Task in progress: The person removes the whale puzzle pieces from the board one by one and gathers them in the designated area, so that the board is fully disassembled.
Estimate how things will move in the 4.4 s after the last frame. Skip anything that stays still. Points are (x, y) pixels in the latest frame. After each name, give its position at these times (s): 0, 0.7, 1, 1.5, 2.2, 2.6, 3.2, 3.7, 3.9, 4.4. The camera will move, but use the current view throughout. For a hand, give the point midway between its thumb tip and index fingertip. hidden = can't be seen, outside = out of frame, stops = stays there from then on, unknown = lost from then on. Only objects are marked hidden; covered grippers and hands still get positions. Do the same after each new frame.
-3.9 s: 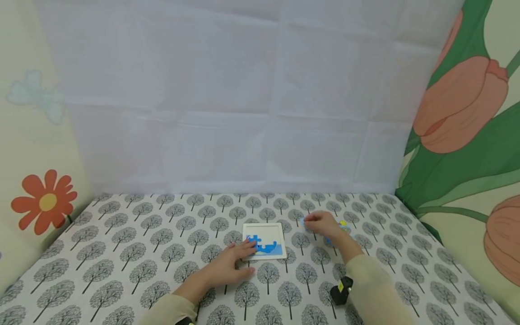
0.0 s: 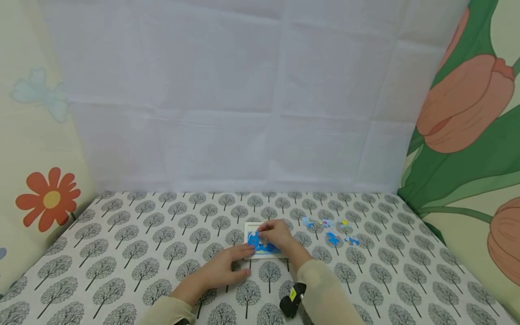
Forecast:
blue puzzle edge piece: (254, 238) (256, 237) (257, 236) (274, 230) (308, 233) (317, 233) (315, 237) stops
left hand: (237, 257) (238, 257) (238, 258) (238, 258) (238, 258) (237, 259) (237, 259) (238, 259) (238, 256) (232, 239)
right hand: (241, 231) (242, 230) (244, 228) (261, 223) (293, 226) (302, 227) (300, 230) (300, 232) (299, 232) (298, 228)

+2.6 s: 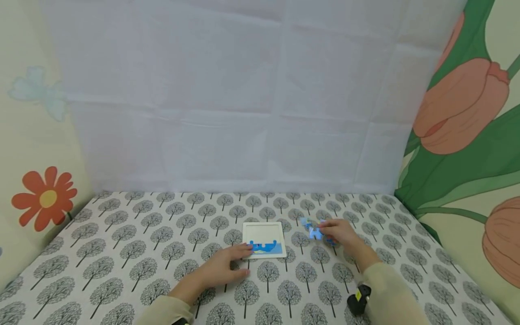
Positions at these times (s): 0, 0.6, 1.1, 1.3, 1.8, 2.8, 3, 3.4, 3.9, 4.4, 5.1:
left hand: (236, 259) (236, 259) (236, 259) (236, 256) (231, 239) (231, 242) unknown
right hand: (301, 227) (298, 230) (298, 233) (298, 233) (296, 228) (261, 244) stops

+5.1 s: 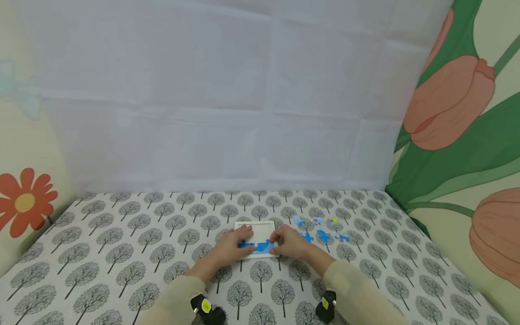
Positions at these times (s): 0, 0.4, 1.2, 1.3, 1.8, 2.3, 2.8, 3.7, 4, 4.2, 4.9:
two-tone blue puzzle corner piece: (268, 246) (268, 245) (269, 244) (269, 243) (277, 236) (290, 233) (307, 228) (344, 240) (349, 246) (350, 249) (351, 253)
right hand: (253, 246) (254, 246) (255, 239) (256, 237) (262, 231) (275, 226) (294, 222) (328, 233) (332, 237) (333, 240) (333, 245)

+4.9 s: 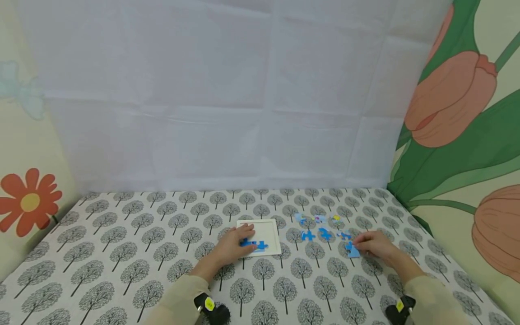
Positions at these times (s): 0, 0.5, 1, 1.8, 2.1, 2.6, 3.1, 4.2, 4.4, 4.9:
right hand: (334, 243) (335, 244) (336, 243) (334, 238) (326, 228) (284, 223) (251, 233) (244, 243) stops

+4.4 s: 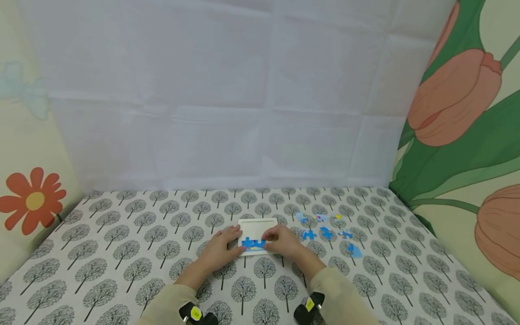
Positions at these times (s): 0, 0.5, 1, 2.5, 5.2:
blue puzzle piece with pale whale belly: (258, 245) (259, 244) (259, 245) (297, 245) (336, 250)
right hand: (246, 242) (246, 239) (247, 238) (285, 237) (320, 239)

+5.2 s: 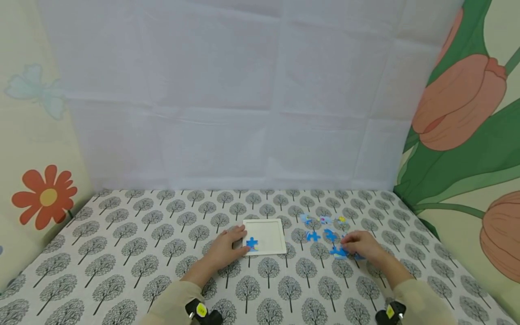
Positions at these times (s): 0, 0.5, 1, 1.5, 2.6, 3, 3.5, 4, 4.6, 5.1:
blue puzzle corner piece with two tabs: (252, 243) (252, 243) (252, 243) (252, 243) (251, 244) (251, 244) (251, 243) (251, 242) (252, 239) (267, 234)
right hand: (324, 241) (319, 229) (302, 222) (265, 225) (239, 240) (238, 240) (239, 238) (239, 239) (241, 236) (254, 229)

